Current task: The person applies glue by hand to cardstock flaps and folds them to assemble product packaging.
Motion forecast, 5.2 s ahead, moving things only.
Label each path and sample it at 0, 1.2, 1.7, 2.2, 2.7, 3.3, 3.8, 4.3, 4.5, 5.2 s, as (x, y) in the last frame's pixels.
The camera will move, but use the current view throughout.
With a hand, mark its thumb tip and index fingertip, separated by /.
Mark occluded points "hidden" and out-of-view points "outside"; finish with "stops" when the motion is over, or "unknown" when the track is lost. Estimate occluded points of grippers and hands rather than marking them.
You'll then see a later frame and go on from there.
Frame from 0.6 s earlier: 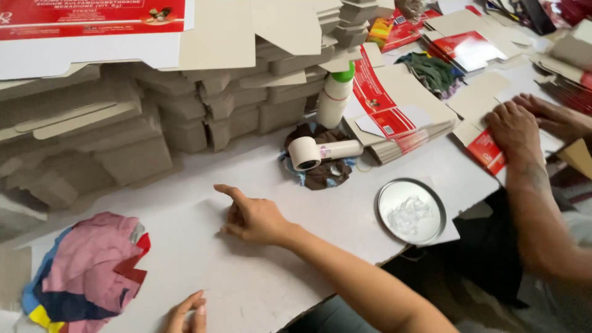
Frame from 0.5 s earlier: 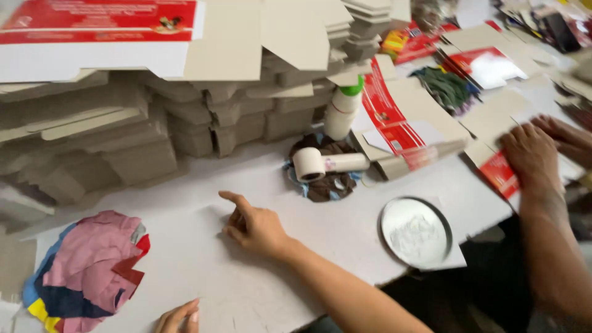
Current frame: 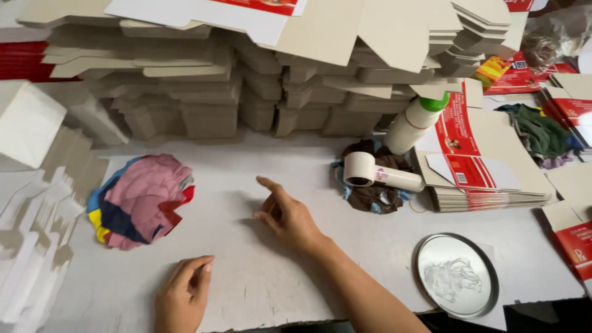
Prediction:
red and white printed cardstock box blank: (282, 14) (282, 14) outside (286, 237) (281, 248) (282, 250) (246, 267) (244, 258) (248, 257) (254, 255)
left hand: (207, 265)/(207, 258) (200, 280)/(203, 272) (198, 276)/(199, 269) (131, 268)/(132, 252) (204, 273)/(188, 242) (208, 285)/(185, 248) (237, 263)/(234, 239) (246, 257)/(241, 241) stops
right hand: (258, 215)/(259, 180) (264, 190)/(270, 161) (270, 39)/outside (282, 329)/(268, 287) (267, 314)/(271, 243) (268, 323)/(273, 240) (249, 329)/(261, 245) (398, 298)/(426, 274) (403, 299)/(417, 275) (394, 298)/(408, 291)

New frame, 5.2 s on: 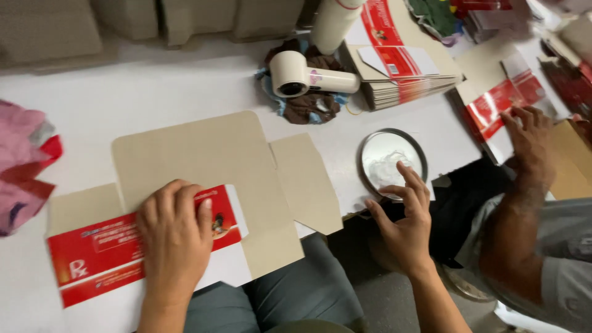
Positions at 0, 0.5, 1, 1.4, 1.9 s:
red and white printed cardstock box blank: (204, 211) (217, 213) (214, 211) stops
right hand: (367, 204)/(378, 193) (254, 216)/(232, 194) (249, 213)/(224, 194) (279, 253)/(242, 236) (275, 249)/(244, 234)

